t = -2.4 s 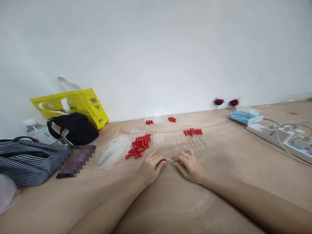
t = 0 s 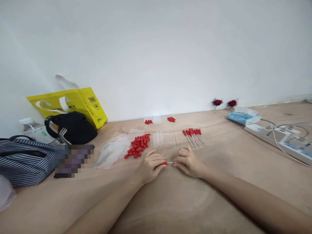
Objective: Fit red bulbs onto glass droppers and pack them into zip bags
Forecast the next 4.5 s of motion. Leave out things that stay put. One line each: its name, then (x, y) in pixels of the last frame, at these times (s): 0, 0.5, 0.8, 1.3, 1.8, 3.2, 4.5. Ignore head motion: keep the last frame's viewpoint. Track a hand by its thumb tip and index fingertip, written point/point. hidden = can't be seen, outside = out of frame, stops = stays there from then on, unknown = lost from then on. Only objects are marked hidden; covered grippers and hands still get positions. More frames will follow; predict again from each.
red rubber bulb: (163, 164) (192, 127) (192, 131) hidden hidden hidden hidden
glass dropper tube: (172, 163) (197, 136) (196, 138) hidden hidden hidden hidden
glass dropper tube: hidden hidden hidden hidden (175, 139) (170, 159) (166, 157)
left hand: (165, 165)/(167, 165) (162, 164)/(162, 153) (163, 165)/(163, 156) (162, 164)/(163, 155) (155, 156)/(156, 151) (159, 163)/(161, 154) (161, 157)/(163, 157)
right hand: (174, 165)/(173, 165) (194, 137)/(194, 136) (197, 136)/(198, 136) (188, 137)/(188, 139) (177, 137)/(180, 140) (175, 162)/(174, 158) (171, 163)/(166, 160)

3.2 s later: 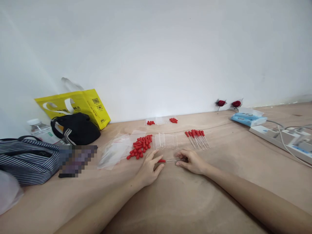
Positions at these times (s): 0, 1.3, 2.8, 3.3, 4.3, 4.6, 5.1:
red rubber bulb: (162, 161) (160, 158) (163, 165) (191, 129) (191, 133) hidden hidden
glass dropper tube: (172, 161) (169, 159) (171, 164) (196, 137) (194, 140) hidden hidden
left hand: (161, 164)/(163, 155) (164, 159)/(165, 159) (167, 165)/(169, 168) (162, 163)/(163, 155) (162, 164)/(164, 160) (160, 160)/(160, 157) (146, 146)/(143, 146)
right hand: (177, 164)/(176, 159) (174, 165)/(169, 162) (173, 163)/(170, 168) (195, 137)/(194, 136) (193, 137)/(192, 138) (178, 140)/(181, 143) (177, 139)/(179, 142)

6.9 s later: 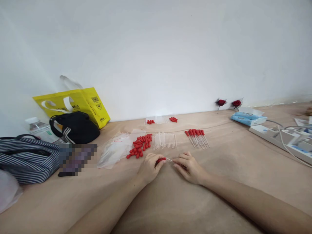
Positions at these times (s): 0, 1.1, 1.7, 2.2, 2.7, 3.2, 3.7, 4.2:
red rubber bulb: (161, 160) (163, 165) (183, 134) (185, 133) stops
glass dropper tube: (171, 161) (172, 164) (188, 140) hidden hidden hidden hidden (188, 140)
red rubber bulb: hidden hidden hidden hidden hidden hidden (146, 146) (159, 160)
glass dropper tube: hidden hidden hidden hidden hidden (173, 140) (176, 135) (178, 154)
left hand: (164, 161)/(165, 161) (169, 166)/(168, 168) (164, 164)/(162, 149) (164, 163)/(164, 161) (146, 150)/(143, 148) (151, 141)/(146, 140) (151, 143)/(152, 143) (162, 164)/(160, 160)
right hand: (176, 165)/(171, 164) (174, 164)/(172, 166) (187, 141)/(185, 141) (187, 136)/(189, 136) (174, 139)/(178, 141) (173, 139)/(176, 141) (178, 138)/(180, 140) (180, 156)/(177, 155)

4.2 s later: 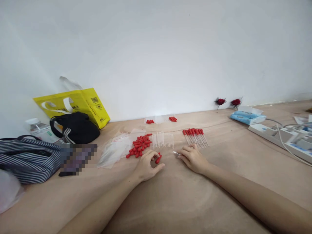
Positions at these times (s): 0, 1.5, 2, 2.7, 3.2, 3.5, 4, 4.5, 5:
red rubber bulb: (158, 159) (161, 162) (163, 168) (165, 153) (185, 131) (185, 132) hidden hidden hidden
glass dropper tube: (177, 153) (171, 162) (171, 166) (174, 156) (188, 137) (187, 138) hidden hidden hidden
glass dropper tube: hidden hidden hidden hidden hidden hidden (172, 141) (173, 147) (169, 157)
left hand: (161, 164)/(160, 160) (165, 162)/(167, 164) (169, 167)/(169, 170) (162, 160)/(163, 152) (155, 155)/(157, 153) (156, 155)/(157, 155) (156, 156)/(159, 156) (157, 156)/(161, 153) (162, 158)/(165, 157)
right hand: (180, 156)/(176, 155) (174, 164)/(170, 164) (172, 165)/(171, 168) (178, 157)/(177, 158) (188, 137)/(190, 136) (185, 137)/(186, 138) (173, 139)/(176, 141) (174, 149)/(174, 150) (173, 161)/(171, 161)

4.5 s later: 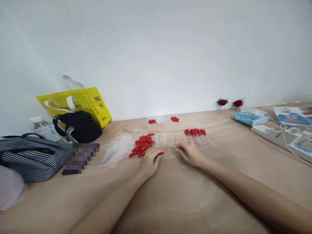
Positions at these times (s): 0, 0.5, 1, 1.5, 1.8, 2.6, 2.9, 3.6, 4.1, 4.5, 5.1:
red rubber bulb: (160, 154) (162, 157) (164, 161) (165, 164) (165, 163) (190, 129) (189, 131) hidden hidden hidden hidden
glass dropper tube: (175, 147) (172, 157) (172, 161) (172, 163) (172, 162) (194, 137) (193, 138) hidden hidden hidden hidden
red rubber bulb: hidden hidden hidden hidden hidden hidden hidden hidden (153, 151) (165, 159) (164, 156)
glass dropper tube: hidden hidden hidden hidden hidden (176, 139) (176, 139) (175, 138) (178, 136) (180, 154) (174, 156)
left hand: (160, 156)/(164, 153) (165, 158)/(168, 157) (167, 162)/(170, 164) (169, 164)/(171, 167) (169, 164)/(172, 167) (162, 159)/(163, 152) (162, 159)/(163, 157) (147, 153)/(143, 151) (152, 153)/(150, 155) (164, 161)/(167, 156) (167, 157)/(169, 157)
right hand: (177, 149)/(176, 149) (176, 161)/(174, 160) (177, 164)/(174, 165) (175, 162)/(173, 165) (174, 162)/(172, 166) (193, 136)/(194, 135) (193, 136)/(193, 137) (175, 138)/(179, 139) (180, 138)/(182, 140) (184, 156)/(178, 154) (179, 160)/(174, 159)

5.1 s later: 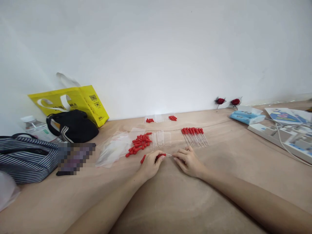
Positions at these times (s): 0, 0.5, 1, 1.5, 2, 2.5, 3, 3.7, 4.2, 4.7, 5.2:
red rubber bulb: (161, 155) (161, 159) (164, 164) (163, 160) (180, 132) stops
glass dropper tube: (171, 155) (170, 159) (172, 163) (171, 160) (185, 138) hidden hidden (184, 139) stops
red rubber bulb: (143, 159) (143, 159) (143, 159) (143, 159) (145, 158) (148, 156) (151, 155) (159, 156) (160, 158) (159, 158) (161, 162)
glass dropper tube: hidden hidden hidden hidden hidden hidden (169, 140) (174, 152) (171, 157) (168, 158) (170, 161)
left hand: (164, 157)/(166, 157) (164, 160)/(166, 162) (167, 163)/(169, 168) (167, 161)/(168, 164) (154, 155)/(152, 149) (147, 155)/(148, 148) (151, 154)/(152, 156) (160, 158)/(163, 157) (163, 159)/(165, 159) (163, 159)/(165, 160) (165, 162)/(166, 165)
right hand: (176, 159)/(172, 158) (175, 162)/(169, 160) (175, 162)/(172, 164) (173, 161)/(170, 163) (186, 140)/(184, 137) (182, 137)/(181, 137) (169, 137)/(171, 139) (178, 156)/(175, 155) (177, 159)/(174, 159) (174, 161)/(171, 163) (176, 161)/(172, 163)

